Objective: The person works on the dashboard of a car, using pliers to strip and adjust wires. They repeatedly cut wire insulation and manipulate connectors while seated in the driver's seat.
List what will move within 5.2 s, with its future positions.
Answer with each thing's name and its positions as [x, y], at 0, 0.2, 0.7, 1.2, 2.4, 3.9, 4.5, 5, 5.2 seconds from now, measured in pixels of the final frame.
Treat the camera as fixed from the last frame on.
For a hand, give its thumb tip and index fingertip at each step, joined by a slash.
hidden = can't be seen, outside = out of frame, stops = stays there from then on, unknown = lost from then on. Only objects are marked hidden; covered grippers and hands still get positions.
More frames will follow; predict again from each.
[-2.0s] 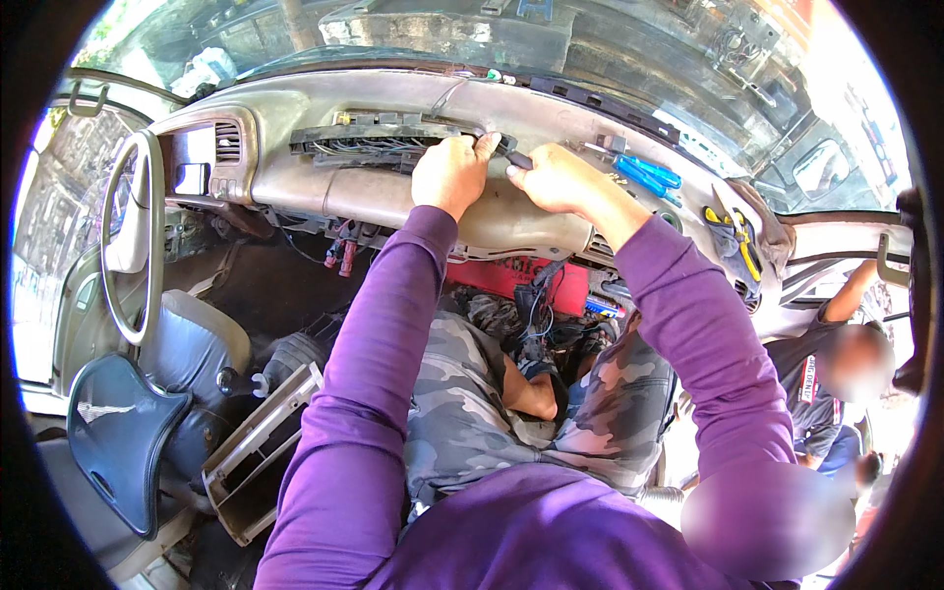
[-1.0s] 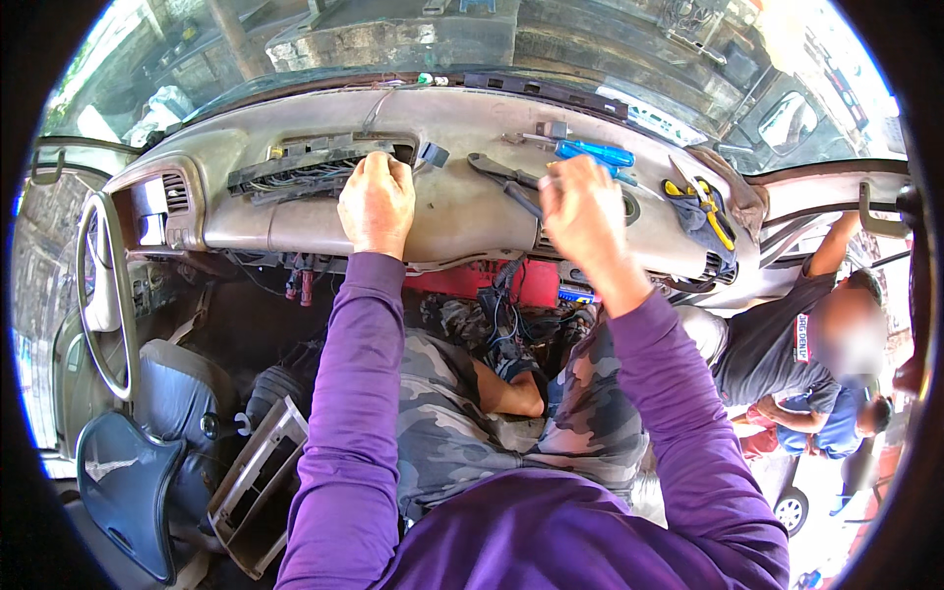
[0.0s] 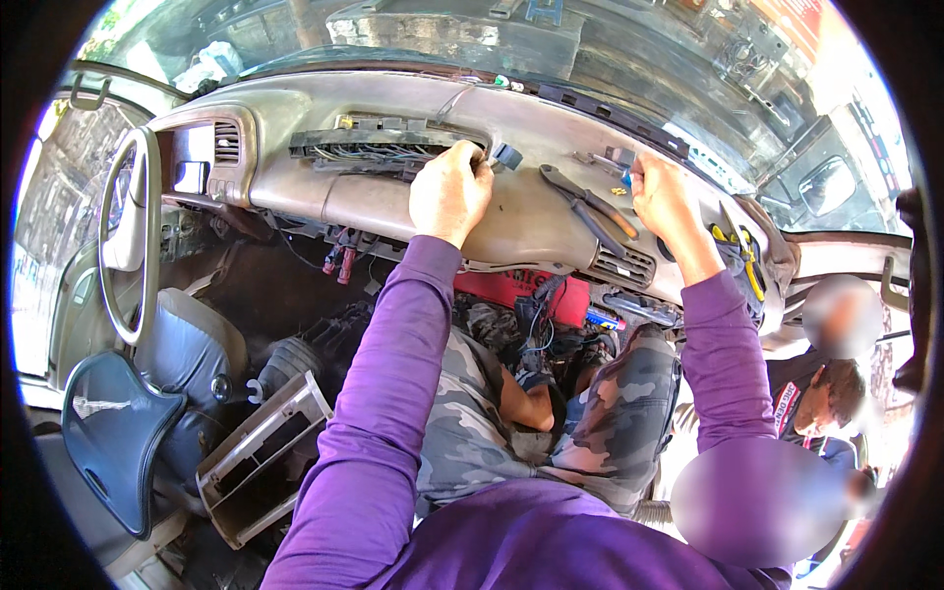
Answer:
dark pliers with worn handles: [584, 202] [584, 202] [584, 202] [584, 202] [584, 202] [538, 174] [533, 166] [534, 168] [536, 175]
small brass wire terminal: [557, 168] [539, 162] [489, 149] [489, 153] hidden [487, 153] stops
right hand: [630, 178]/[633, 173] [574, 158]/[575, 151] [503, 150]/[497, 140] [499, 152]/[494, 143] [531, 148]/[537, 123] [550, 202]/[561, 183] [552, 192]/[561, 173] [554, 192]/[560, 175] [549, 204]/[559, 187]

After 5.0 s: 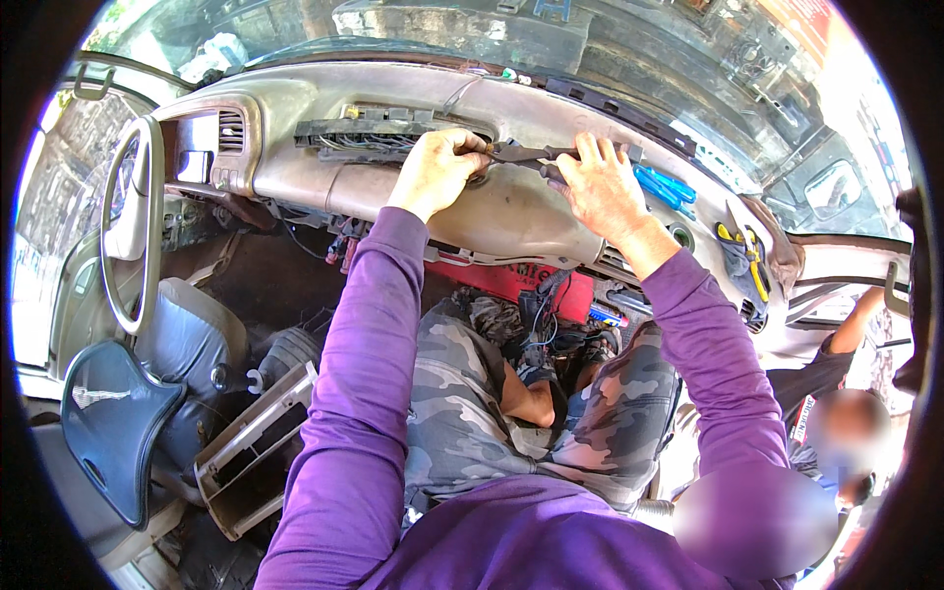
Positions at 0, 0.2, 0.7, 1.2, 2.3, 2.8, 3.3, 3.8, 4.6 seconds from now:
dark pliers with worn handles: [541, 161] [544, 168] [541, 174] [540, 176] [539, 176] [544, 177] [537, 182] [543, 173] [547, 171]
right hand: [561, 187]/[568, 169] [555, 199]/[566, 181] [549, 203]/[564, 186] [546, 201]/[565, 189] [546, 202]/[564, 191] [548, 202]/[562, 192] [536, 218]/[552, 204] [551, 207]/[561, 189] [562, 197]/[567, 184]

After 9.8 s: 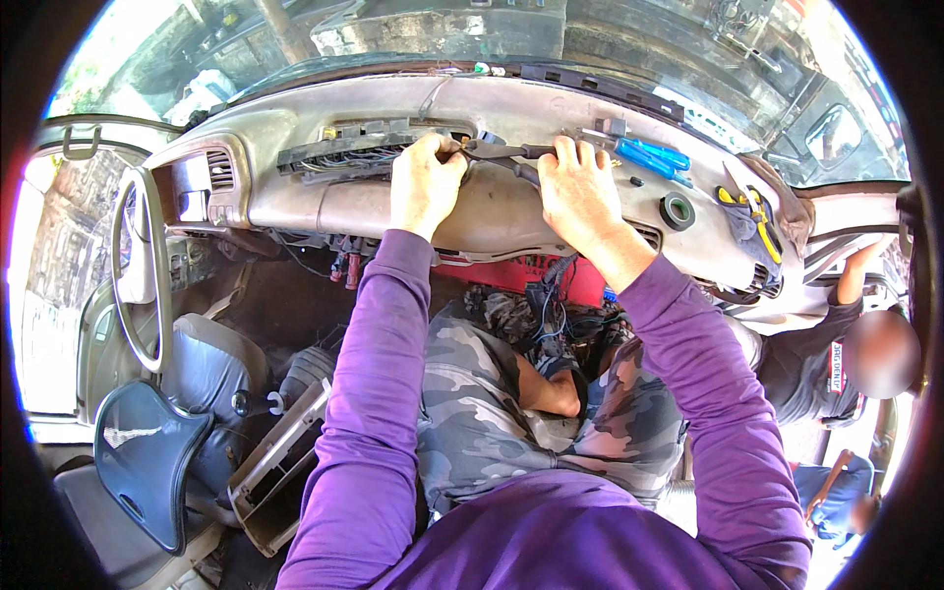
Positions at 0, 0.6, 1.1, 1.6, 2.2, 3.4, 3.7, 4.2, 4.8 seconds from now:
dark pliers with worn handles: [518, 158] [513, 164] [515, 167] [513, 167] [514, 166] [515, 174] [521, 173] [536, 146] [568, 166]
gray-blue relay socket with wires: [489, 141] [489, 141] [489, 141] [489, 141] [489, 141] [489, 141] [489, 141] [489, 141] [479, 177]
small brass wire terminal: hidden [464, 143] [464, 142] [466, 145] [465, 144] [464, 148] [458, 143] [451, 143] [442, 151]
right hand: [549, 181]/[553, 171] [546, 189]/[550, 178] [541, 215]/[551, 189] [536, 216]/[547, 187] [546, 196]/[549, 179] [543, 201]/[544, 185] [548, 197]/[553, 181] [535, 160]/[546, 141] [479, 203]/[493, 169]

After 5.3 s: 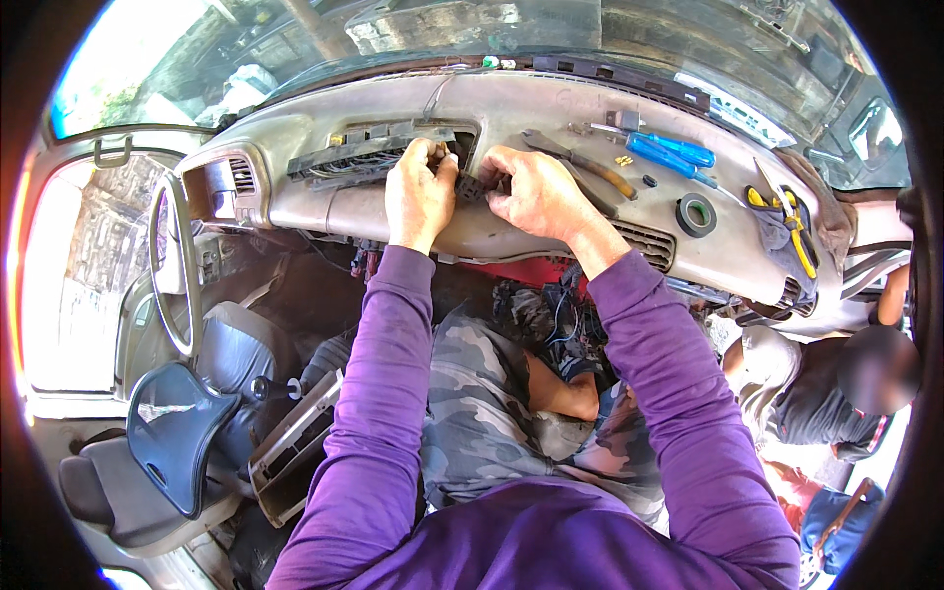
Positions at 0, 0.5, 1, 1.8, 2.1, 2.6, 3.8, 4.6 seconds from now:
gray-blue relay socket with wires: [470, 187] [469, 185] [474, 179] [467, 132] [476, 134] [487, 132] [469, 144] [464, 147]
small brass wire terminal: [440, 152] [442, 149] [445, 146] hidden hidden [471, 140] hidden hidden
left hand: [451, 157]/[440, 155] [450, 156]/[440, 154] [453, 155]/[445, 155] [465, 150]/[460, 147] [463, 151]/[458, 148] [466, 153]/[465, 153] [463, 156]/[461, 155] [460, 163]/[446, 134]
right hand: [493, 199]/[488, 178] [489, 198]/[487, 178] [480, 199]/[473, 163] [483, 128]/[477, 125] [483, 126]/[477, 128] [484, 113]/[487, 127] [474, 139]/[478, 132] [472, 146]/[475, 134]

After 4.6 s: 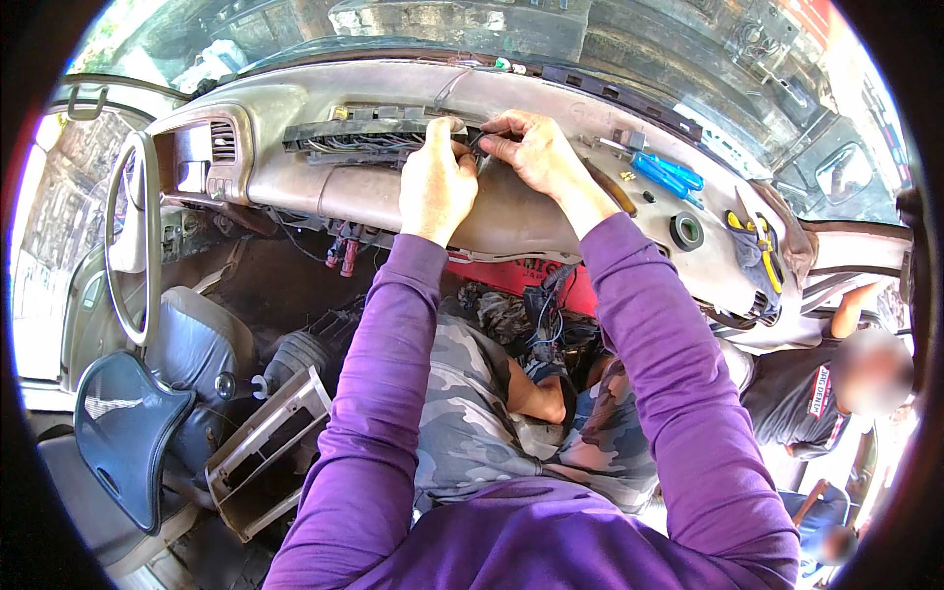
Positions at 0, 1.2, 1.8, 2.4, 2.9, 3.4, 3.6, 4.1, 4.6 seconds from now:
dark pliers with worn handles: [602, 181] [602, 181] [602, 181] [586, 175] [489, 252] [468, 241] [466, 240] [510, 335] [497, 335]
gray-blue relay socket with wires: [475, 142] [487, 156] [494, 144] stops
black plastic connector: hidden hidden [409, 154] [411, 169] [421, 181] [418, 180] [417, 183] [422, 187] [582, 176]
left hand: [466, 157]/[456, 126] [439, 183]/[434, 133] [418, 163]/[404, 140] [435, 176]/[413, 156] [435, 191]/[419, 173] [429, 190]/[414, 177] [427, 196]/[411, 180] [422, 188]/[415, 179] [517, 159]/[503, 129]
right hand: [480, 142]/[481, 131] [487, 170]/[484, 148] [500, 158]/[505, 136] [579, 194]/[603, 187] [478, 267]/[498, 291] [457, 263]/[470, 281] [455, 262]/[473, 273] [502, 354]/[508, 348] [492, 357]/[503, 353]

